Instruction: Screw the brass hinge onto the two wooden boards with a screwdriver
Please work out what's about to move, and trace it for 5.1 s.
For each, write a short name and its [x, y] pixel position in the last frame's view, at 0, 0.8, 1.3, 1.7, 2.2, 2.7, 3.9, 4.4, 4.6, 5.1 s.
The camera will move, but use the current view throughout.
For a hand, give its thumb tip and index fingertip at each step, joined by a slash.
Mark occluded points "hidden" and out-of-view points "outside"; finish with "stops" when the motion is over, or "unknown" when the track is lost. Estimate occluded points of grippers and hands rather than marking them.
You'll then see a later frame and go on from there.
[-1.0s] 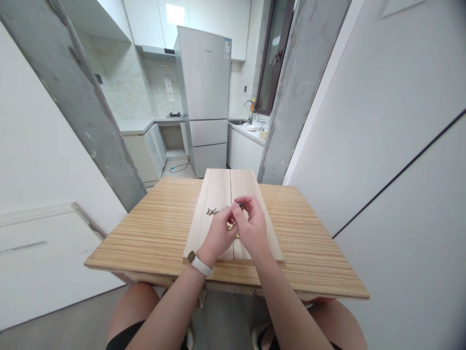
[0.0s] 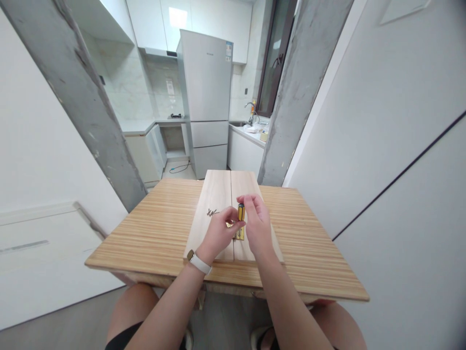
left hand: [241, 223]/[241, 221] [242, 224]/[244, 215] [242, 221]/[243, 218] [244, 222]/[249, 209] [243, 223]/[248, 212] [242, 222]/[246, 204] [242, 221]/[245, 217] [244, 222]/[247, 207] stops
right hand: [246, 196]/[239, 203] [236, 194]/[238, 210] [238, 210]/[240, 212] [246, 211]/[235, 206] [242, 212]/[237, 212] [243, 215]/[238, 199] [238, 211]/[244, 202] [243, 212]/[246, 200] [240, 212]/[242, 204] [247, 212]/[246, 204]

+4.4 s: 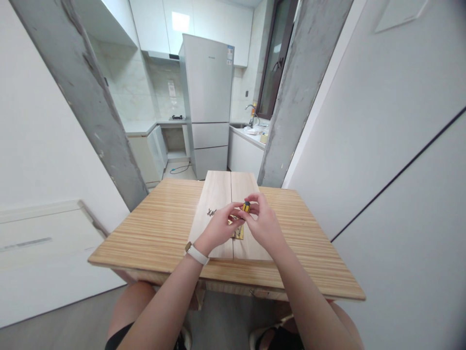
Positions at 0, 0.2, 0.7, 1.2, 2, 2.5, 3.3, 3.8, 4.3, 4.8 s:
yellow and black screwdriver: [246, 209] [244, 210] [245, 209] [245, 210] [246, 210] [268, 208] [258, 235] [248, 240] stops
pair of light wooden boards: [232, 215] [232, 215] [232, 215] [232, 215] [232, 215] [232, 215] [232, 215] [229, 212] [220, 216] [180, 220]
small dark screw: hidden hidden hidden hidden [242, 224] [214, 203] hidden hidden hidden hidden
left hand: [243, 221]/[246, 206] [242, 220]/[246, 208] [245, 221]/[247, 207] [244, 223]/[246, 213] [241, 229]/[244, 231] [212, 205]/[216, 204] [201, 210]/[199, 215] [198, 227]/[197, 222] [185, 227]/[186, 227] [139, 228]/[142, 225]
right hand: [242, 211]/[245, 199] [239, 211]/[242, 204] [246, 211]/[245, 204] [243, 213]/[241, 206] [249, 212]/[241, 198] [273, 211]/[277, 200] [259, 241]/[263, 245] [265, 223]/[267, 226] [256, 232]/[260, 232] [217, 236]/[221, 237]

